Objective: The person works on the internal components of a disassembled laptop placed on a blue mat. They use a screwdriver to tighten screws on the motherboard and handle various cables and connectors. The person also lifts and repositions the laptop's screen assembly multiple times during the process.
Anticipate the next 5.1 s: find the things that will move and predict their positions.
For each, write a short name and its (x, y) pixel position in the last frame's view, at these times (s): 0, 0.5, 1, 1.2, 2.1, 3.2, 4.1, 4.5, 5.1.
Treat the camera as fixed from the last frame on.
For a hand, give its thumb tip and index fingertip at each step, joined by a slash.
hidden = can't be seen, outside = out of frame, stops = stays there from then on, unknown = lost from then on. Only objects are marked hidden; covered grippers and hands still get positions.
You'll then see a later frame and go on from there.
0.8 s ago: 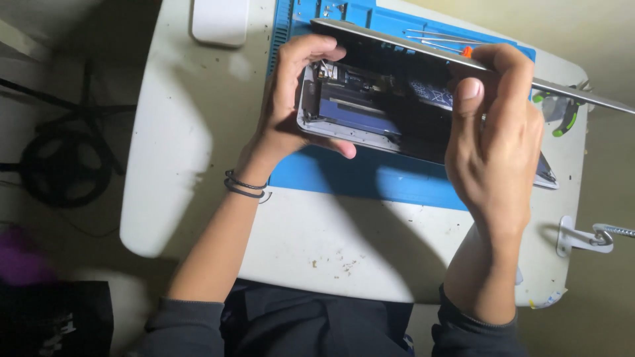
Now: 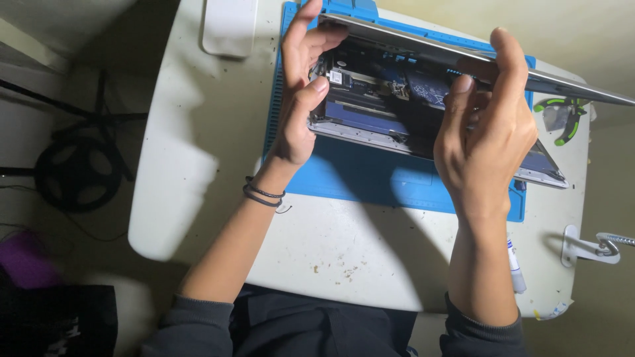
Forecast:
silver laptop bottom cover: (456, 55) (453, 63) (432, 92) (419, 101) (414, 104) (481, 38) (477, 35) (477, 38) (467, 45)
laptop body with exposed motherboard: (422, 107) (418, 111) (398, 146) (383, 159) (373, 172) (373, 172) (394, 121) (394, 118) (393, 116)
left hand: (320, 81)/(315, 8) (320, 91)/(326, 20) (299, 117)/(309, 42) (291, 108)/(313, 53) (295, 113)/(320, 74) outside/(311, 20) (291, 65)/(289, 68) (284, 79)/(282, 80) (336, 47)/(334, 41)
right hand: (471, 75)/(497, 39) (460, 89)/(491, 55) (422, 144)/(454, 114) (395, 158)/(432, 136) (373, 162)/(413, 154) (480, 120)/(482, 111) (493, 160)/(485, 155) (484, 159)/(486, 157) (483, 157)/(490, 141)

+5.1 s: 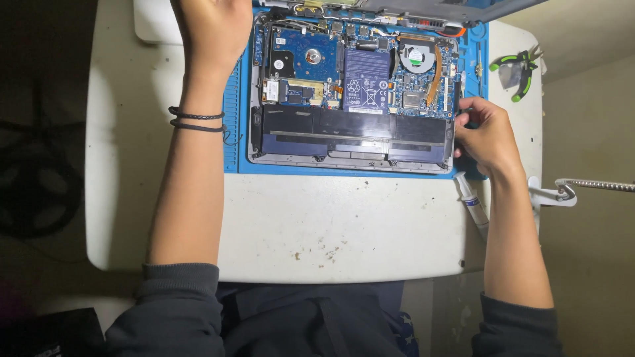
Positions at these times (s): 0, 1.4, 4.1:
silver laptop bottom cover: (417, 8) outside hidden
left hand: (284, 24)/(280, 18) outside unknown
right hand: (450, 127)/(455, 110) (516, 16)/(504, 6) (270, 81)/(273, 78)

